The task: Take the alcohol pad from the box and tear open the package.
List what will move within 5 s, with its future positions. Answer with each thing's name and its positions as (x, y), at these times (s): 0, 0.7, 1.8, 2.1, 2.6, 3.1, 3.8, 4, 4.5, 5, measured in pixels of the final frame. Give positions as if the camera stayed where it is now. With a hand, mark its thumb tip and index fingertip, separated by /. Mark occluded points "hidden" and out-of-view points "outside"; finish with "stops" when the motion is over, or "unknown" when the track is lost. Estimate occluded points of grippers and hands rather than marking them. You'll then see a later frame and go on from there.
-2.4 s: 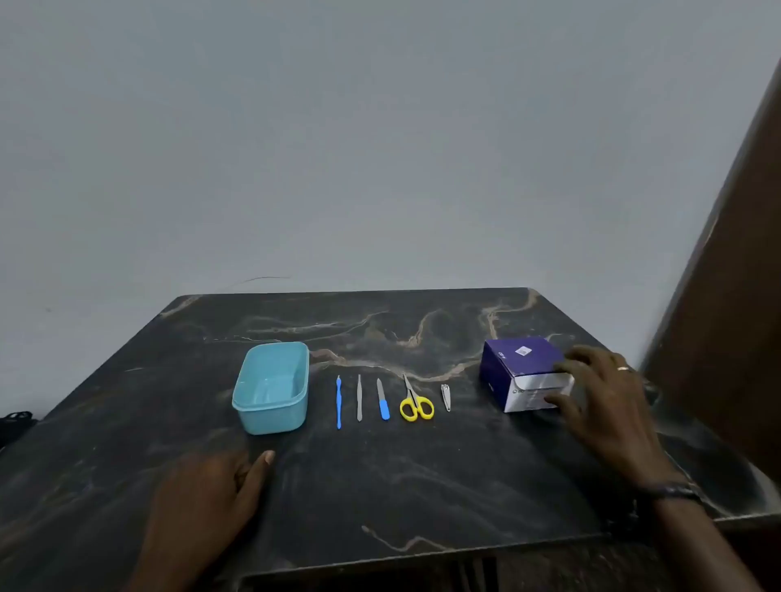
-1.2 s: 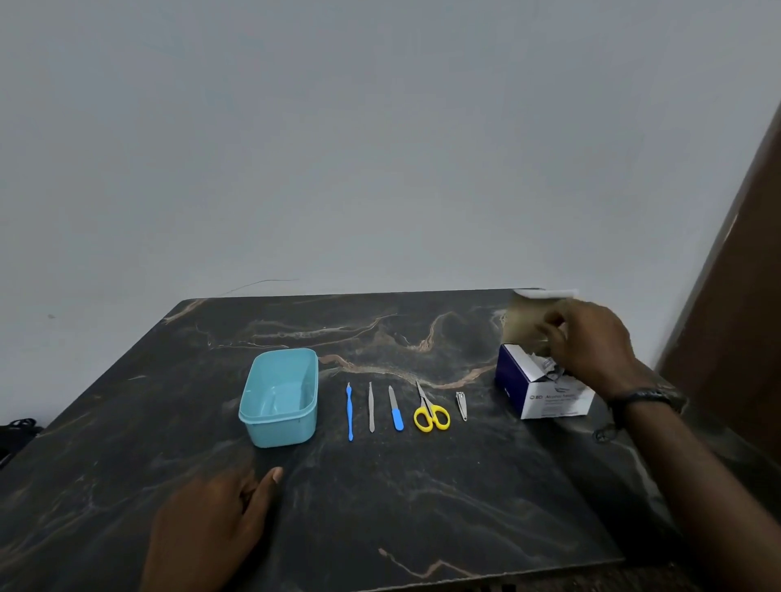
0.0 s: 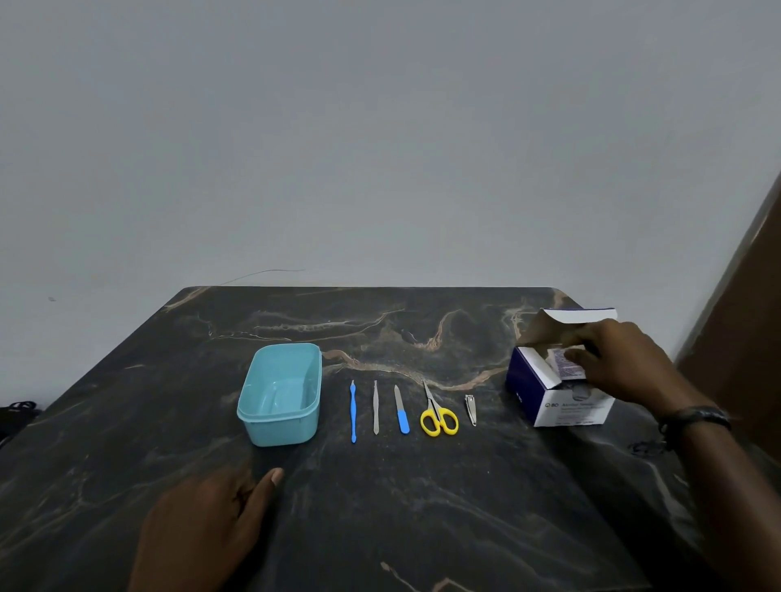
printed alcohol pad wrapper: (565, 363) (433, 361) (411, 342) (407, 348) (407, 355) stops
left hand: (281, 474)/(238, 522) (319, 447)/(294, 479) (401, 344)/(405, 337) (396, 350)/(402, 338) stops
right hand: (570, 354)/(559, 355) (442, 360)/(442, 362) (423, 329)/(416, 331) (425, 341)/(416, 342) (418, 347)/(413, 346) (423, 347)/(411, 347) (424, 353)/(428, 349) (423, 358)/(420, 351) (419, 364)/(418, 362) (421, 358)/(420, 361)

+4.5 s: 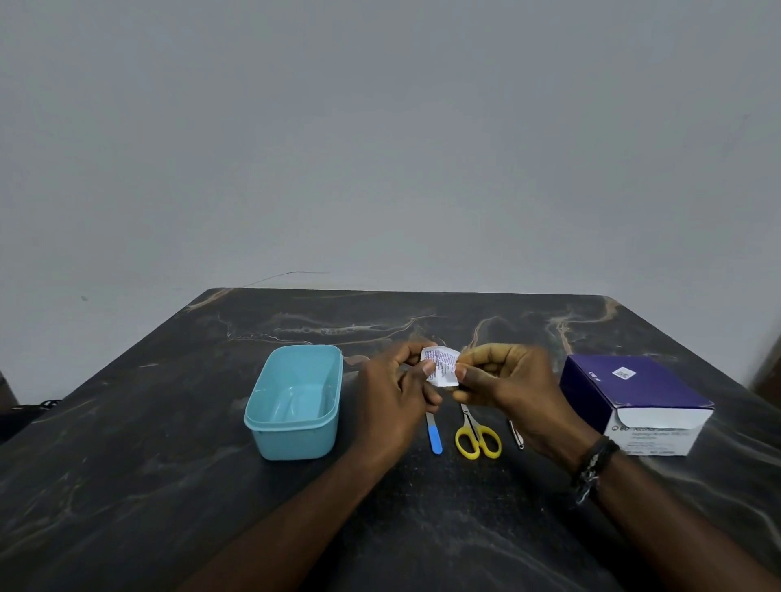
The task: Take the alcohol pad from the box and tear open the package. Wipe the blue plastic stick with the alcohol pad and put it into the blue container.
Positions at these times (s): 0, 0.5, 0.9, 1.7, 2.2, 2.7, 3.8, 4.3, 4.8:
printed alcohol pad wrapper: (441, 366) (445, 362) (433, 354) (506, 347) (514, 370) hidden hidden hidden hidden
white alcohol pad: hidden hidden (475, 343) hidden hidden (459, 361) (459, 350) (456, 335) (454, 331)
blue plastic stick: (396, 446) (396, 446) (396, 446) (396, 446) (396, 446) (396, 446) (460, 378) (452, 387) (445, 385)
left hand: (426, 358)/(435, 346) (431, 356)/(436, 344) (422, 348)/(417, 338) (433, 362)/(430, 350) (398, 381)/(406, 347) (366, 381)/(373, 391) (445, 359)/(444, 369) (450, 366)/(452, 372) (450, 363)/(449, 366)
right hand: (456, 371)/(454, 369) (458, 365)/(456, 367) (487, 348)/(485, 341) (522, 337)/(521, 327) (508, 324)/(510, 324) (459, 360)/(459, 355) (459, 348)/(459, 345) (471, 330)/(452, 336) (464, 343)/(447, 333)

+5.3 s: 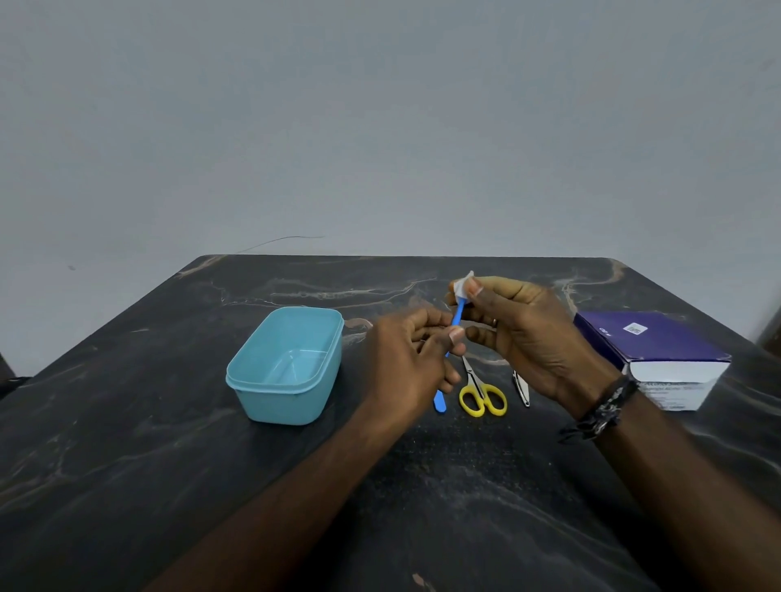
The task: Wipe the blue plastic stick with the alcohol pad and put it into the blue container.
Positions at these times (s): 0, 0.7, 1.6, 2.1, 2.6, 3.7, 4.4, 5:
white alcohol pad: (464, 286) (469, 281) (463, 294) (460, 308) (467, 317) (449, 320) (447, 330) (442, 332)
blue plastic stick: (454, 327) (458, 339) (435, 317) (426, 321) (427, 321) (431, 311) (437, 311) (439, 321)
left hand: (455, 325)/(456, 321) (464, 331)/(470, 332) (445, 311)/(446, 313) (446, 312)/(445, 314) (448, 311)/(447, 312) (431, 298)/(435, 302) (435, 299)/(442, 299) (440, 306)/(442, 314)
right hand: (470, 286)/(450, 290) (471, 285)/(455, 290) (472, 294)/(461, 287) (467, 307)/(456, 301) (469, 317)/(458, 315) (449, 326)/(442, 327) (450, 327)/(435, 335) (443, 331)/(431, 340)

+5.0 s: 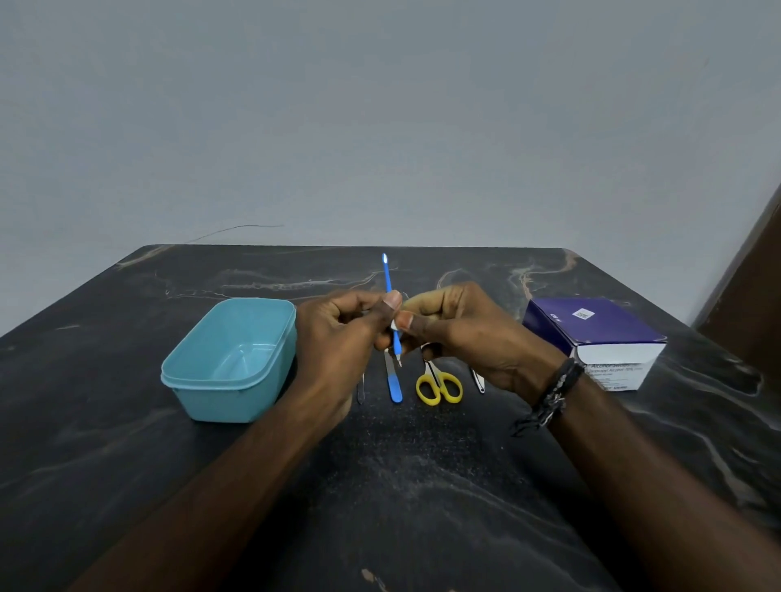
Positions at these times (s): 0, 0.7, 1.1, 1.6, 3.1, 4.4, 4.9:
white alcohol pad: (397, 321) (413, 289) (431, 271) (427, 270) (435, 267) (437, 267) (427, 273)
blue plastic stick: (392, 309) (412, 280) (434, 254) (424, 274) (427, 285) (423, 297) (418, 296)
left hand: (394, 294)/(396, 302) (415, 319)/(414, 312) (427, 317)/(424, 318) (418, 313)/(417, 327) (419, 315)/(424, 321) (418, 317)/(420, 326) (411, 314)/(417, 321)
right hand: (397, 319)/(386, 329) (403, 297)/(393, 306) (421, 279)/(408, 283) (418, 281)/(405, 283) (425, 273)/(413, 278) (424, 273)/(417, 278) (418, 279)/(410, 284)

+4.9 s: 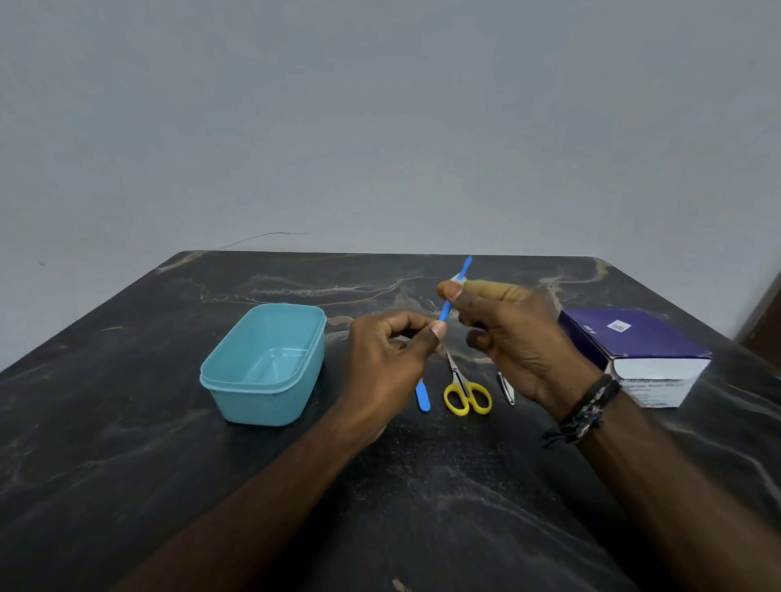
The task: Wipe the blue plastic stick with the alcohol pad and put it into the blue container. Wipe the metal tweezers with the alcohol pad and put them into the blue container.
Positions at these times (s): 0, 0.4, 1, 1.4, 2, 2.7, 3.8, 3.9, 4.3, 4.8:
white alcohol pad: (458, 282) (475, 268) (485, 265) (479, 282) (444, 319) (461, 292) (449, 307) (450, 308) (447, 307) (453, 297)
blue plastic stick: (448, 305) (458, 312) (460, 311) (425, 291) (436, 331) (278, 329) hidden hidden hidden (298, 360)
metal tweezers: hidden hidden hidden (392, 383) (392, 383) (392, 383) (392, 383) (392, 383) (411, 348) (437, 303)
left hand: (441, 322)/(447, 330) (446, 329)/(459, 344) (449, 324)/(456, 336) (406, 284)/(411, 296) (431, 298)/(437, 310) (296, 302)/(264, 289) (392, 306)/(388, 302) (396, 338)/(390, 332) (389, 357)/(386, 345) (439, 309)/(432, 298)
right hand: (449, 288)/(439, 293) (463, 273)/(451, 278) (473, 269)/(464, 273) (468, 290)/(459, 295) (435, 329)/(430, 338) (463, 275)/(456, 288) (455, 298)/(445, 299) (458, 299)/(449, 298) (453, 306)/(448, 304) (462, 298)/(455, 301)

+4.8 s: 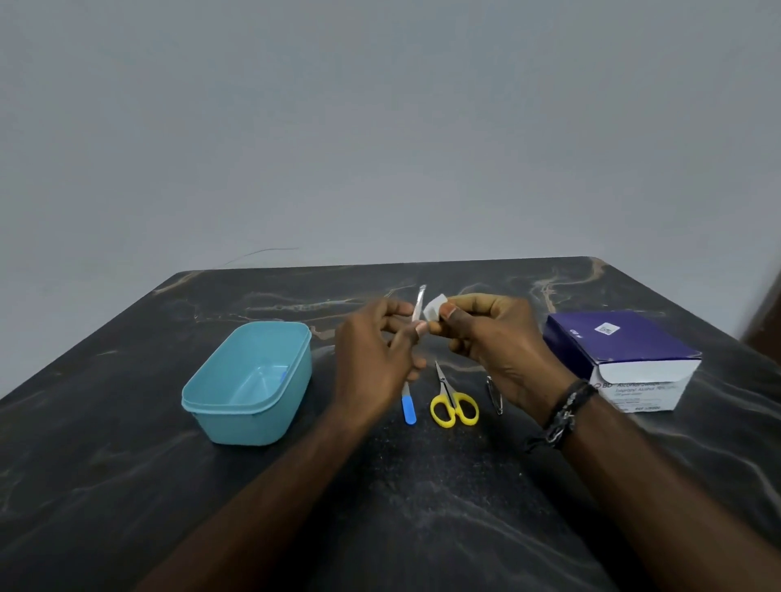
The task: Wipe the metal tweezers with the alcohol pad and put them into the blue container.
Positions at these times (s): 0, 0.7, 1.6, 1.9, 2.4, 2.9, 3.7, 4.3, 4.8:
white alcohol pad: (436, 308) (424, 308) (428, 306) (419, 314) (422, 317) (424, 315) (416, 325) (421, 316) (423, 313)
metal tweezers: (416, 315) (413, 318) (425, 334) (417, 329) (420, 321) (425, 320) (414, 314) (423, 319) (423, 321)
left hand: (421, 321)/(413, 310) (421, 329)/(409, 311) (434, 344)/(424, 328) (428, 342)/(416, 330) (427, 345)/(418, 337) (425, 349)/(419, 334) (417, 344)/(409, 334) (424, 350)/(416, 340) (426, 349)/(416, 338)
right hand: (445, 308)/(438, 311) (432, 309)/(423, 309) (427, 301)/(425, 321) (417, 309)/(417, 327) (421, 313)/(421, 323) (424, 309)/(423, 320) (415, 329)/(416, 333) (422, 314)/(422, 321) (422, 311)/(421, 318)

